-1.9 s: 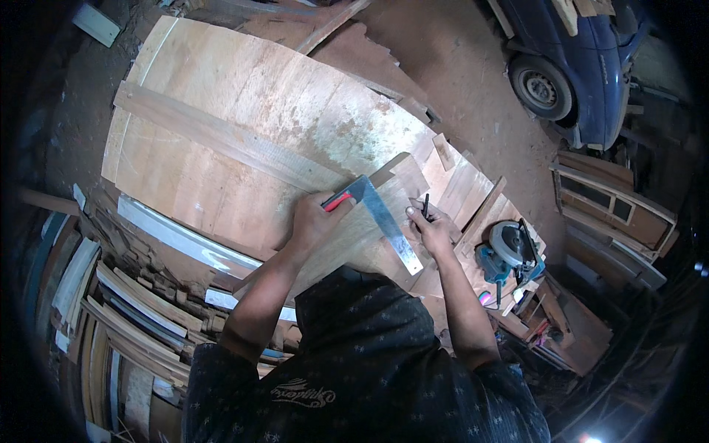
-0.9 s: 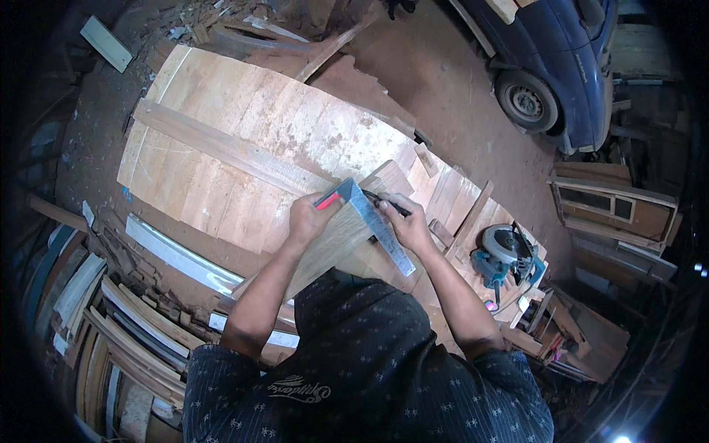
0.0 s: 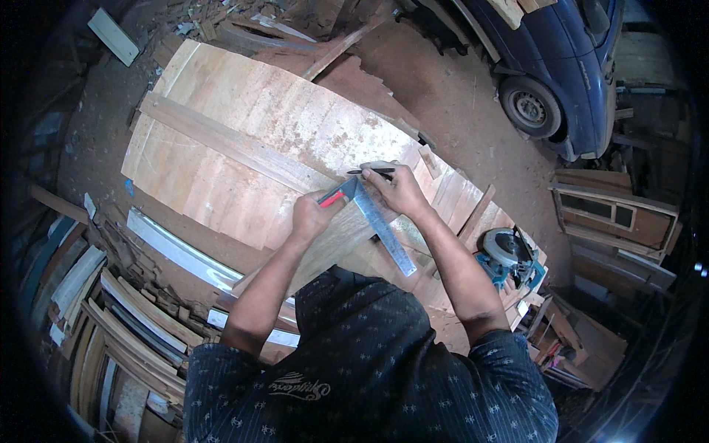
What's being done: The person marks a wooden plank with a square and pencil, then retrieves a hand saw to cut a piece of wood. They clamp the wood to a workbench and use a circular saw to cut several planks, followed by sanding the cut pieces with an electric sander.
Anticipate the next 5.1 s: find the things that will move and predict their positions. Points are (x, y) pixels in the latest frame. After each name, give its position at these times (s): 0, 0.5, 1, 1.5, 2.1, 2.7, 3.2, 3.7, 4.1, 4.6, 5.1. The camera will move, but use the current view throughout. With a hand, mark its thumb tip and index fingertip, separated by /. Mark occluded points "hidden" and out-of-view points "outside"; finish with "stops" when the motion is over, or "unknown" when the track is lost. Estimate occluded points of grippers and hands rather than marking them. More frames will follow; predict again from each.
try square with red handle: (371, 214) (417, 238) (432, 225) (430, 229) (439, 222) (430, 228) stops
black marking pen: (371, 171) (415, 279) hidden hidden (426, 233) (426, 172) (411, 194) (378, 207) (469, 318) hidden hidden
stack of short wooden planks: (336, 236) (336, 236) (334, 228) (346, 238) (352, 220) (339, 220) (309, 196) (278, 166) (276, 159) (287, 178) (287, 178)
left hand: (345, 201)/(335, 203) (397, 271)/(400, 255) (316, 267)/(289, 229) (323, 278)/(303, 263) (343, 248)/(337, 235) (280, 261)/(264, 252) (227, 202)/(223, 193) (208, 129)/(182, 126) (207, 134)/(175, 124) (327, 233)/(313, 206) (382, 261)/(393, 247)
right hand: (367, 173)/(365, 172) (396, 253)/(395, 257) (412, 266)/(420, 251) (410, 267)/(416, 255) (416, 238)/(422, 227) (403, 180)/(420, 168) (390, 195)/(402, 196) (373, 216)/(371, 203) (452, 311)/(484, 273) unknown

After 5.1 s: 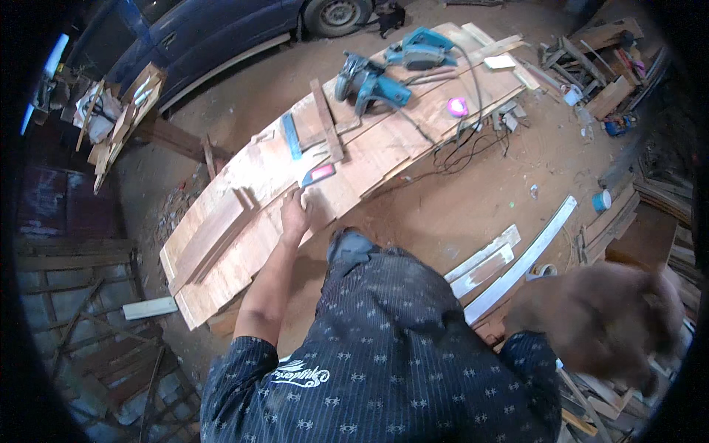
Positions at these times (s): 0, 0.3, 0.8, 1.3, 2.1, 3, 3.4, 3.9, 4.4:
left hand: (309, 203)/(302, 189) (326, 181)/(324, 163) (311, 151)/(300, 146) (544, 93)/(541, 74) (571, 116)/(570, 120) (658, 133)/(656, 138) (664, 132)/(663, 138) (666, 121)/(667, 129) (668, 119)/(669, 124)
right hand: (625, 352)/(663, 334) (473, 203)/(484, 191) (446, 158)/(452, 155) (531, 106)/(518, 107) (576, 211)/(573, 215) (647, 144)/(648, 142) (651, 142)/(649, 139) (662, 133)/(660, 132) (662, 128)/(660, 127)

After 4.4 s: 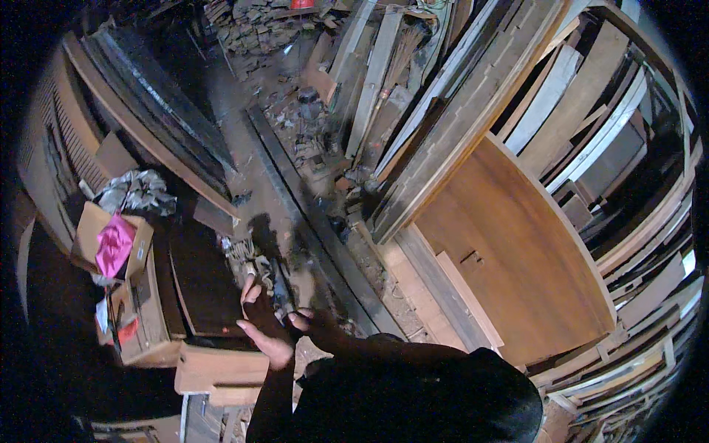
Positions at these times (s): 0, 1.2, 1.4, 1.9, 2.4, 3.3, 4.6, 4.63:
joined wooden panel: (319, 81) (319, 81) (319, 81) (319, 81) (319, 81) (319, 81) (285, 100) (284, 99)
long metal bar clamp: (348, 42) (348, 42) (348, 42) (348, 42) (348, 42) (335, 56) (270, 37) (269, 37)
left hand: (236, 321)/(257, 286) (228, 110)/(234, 113) (228, 116)/(231, 120) (215, 109)/(218, 113) (267, 57)/(270, 59) (334, 32)/(338, 33) (264, 36)/(271, 40) (262, 37)/(269, 39)
right hand: (288, 322)/(285, 323) (249, 121)/(249, 126) (263, 108)/(265, 110) (286, 104)/(288, 105) (299, 67)/(303, 70) (344, 49)/(348, 49) (297, 106)/(304, 108) (297, 106)/(304, 108)

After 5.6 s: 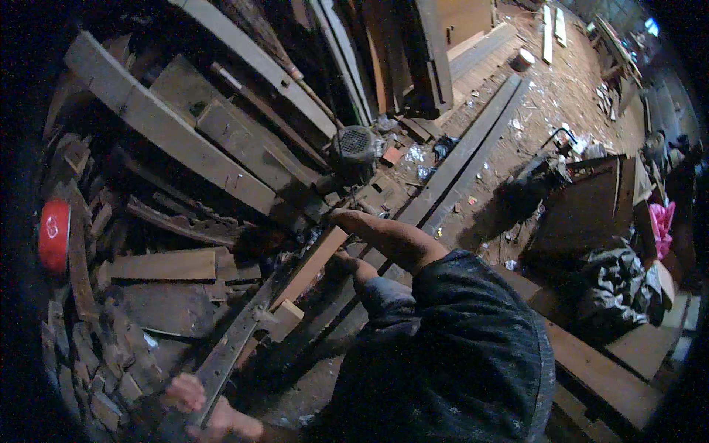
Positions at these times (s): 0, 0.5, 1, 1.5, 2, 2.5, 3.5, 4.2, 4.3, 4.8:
joined wooden panel: (297, 282) (326, 293) (384, 311) (452, 306) (508, 236) (552, 146) (553, 60) (595, 42) (597, 38) (608, 44)
long metal bar clamp: (235, 338) (280, 433) outside outside (588, 190) (617, 76) outside (599, 3) (598, 1) outside
left hand: (182, 419)/(182, 395) outside unknown
right hand: (341, 237)/(340, 231) (377, 231)/(377, 225) (440, 238)/(442, 236) (505, 279)/(503, 270) (548, 222)/(544, 226) (590, 167)/(584, 171) (579, 91)/(577, 95) (618, 65)/(622, 70) (620, 59)/(623, 63) (618, 29)/(626, 35)

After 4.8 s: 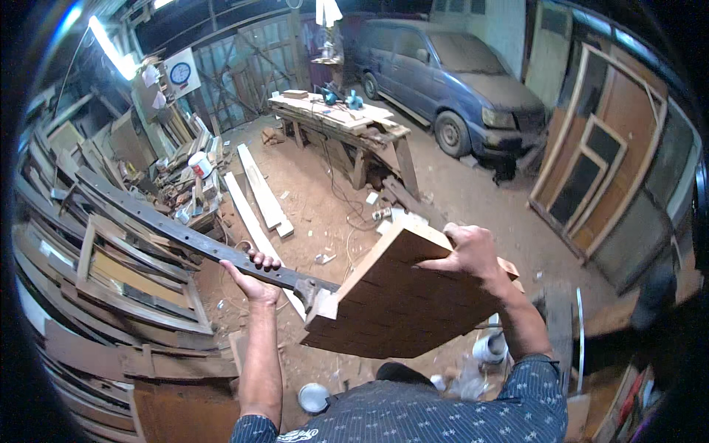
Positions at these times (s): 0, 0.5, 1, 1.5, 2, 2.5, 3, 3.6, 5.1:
joined wooden panel: (404, 301) (349, 128) (325, 101) (315, 80) (308, 70) (294, 64) (297, 69) (302, 82) (307, 88)
long metal bar clamp: (238, 260) (261, 92) (270, 112) (270, 82) (276, 73) (274, 71) (280, 70) (285, 78) (308, 84)
left hand: (220, 265)/(252, 261) (260, 134)/(283, 129) (295, 125)/(304, 128) (286, 98)/(291, 101) (285, 89)/(289, 90) (283, 82)/(286, 82) (289, 82)/(290, 83) (292, 90)/(295, 92) (299, 93)/(299, 89)
right hand: (421, 274)/(453, 251) (386, 117)/(411, 108) (328, 82)/(345, 73) (359, 60)/(365, 71) (331, 58)/(344, 60) (309, 53)/(318, 53) (307, 56)/(313, 58) (315, 69)/(321, 72) (324, 72)/(327, 75)

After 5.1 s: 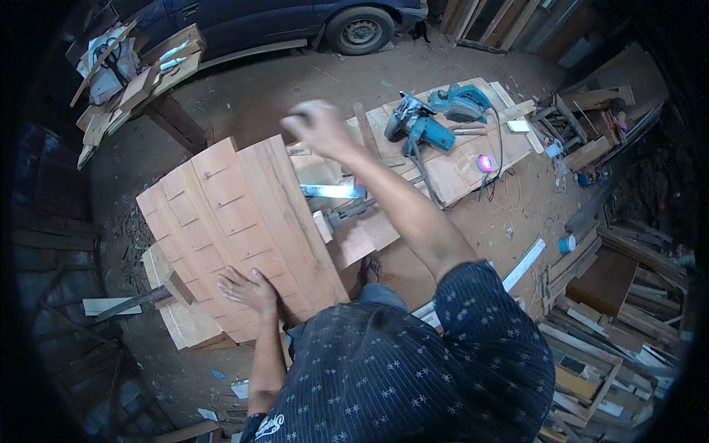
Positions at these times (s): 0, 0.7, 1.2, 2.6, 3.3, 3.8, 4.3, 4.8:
joined wooden panel: (241, 235) (258, 239) stops
long metal bar clamp: (346, 214) (349, 224) (385, 217) (349, 225) (337, 236) (344, 236) (350, 238) (345, 241)
left hand: (254, 269)/(227, 268) (253, 207)/(237, 189) (427, 179)/(412, 175) (439, 166)/(436, 160) (436, 165)/(432, 171) (437, 167)/(430, 166) (427, 180)/(423, 190) (419, 188)/(425, 198)
right hand: (294, 122)/(302, 118) (423, 161)/(420, 168) (434, 187)/(430, 192) (417, 190)/(418, 197) (420, 196)/(407, 214) (421, 205)/(412, 207) (419, 235)/(409, 235) (415, 236)/(409, 235)

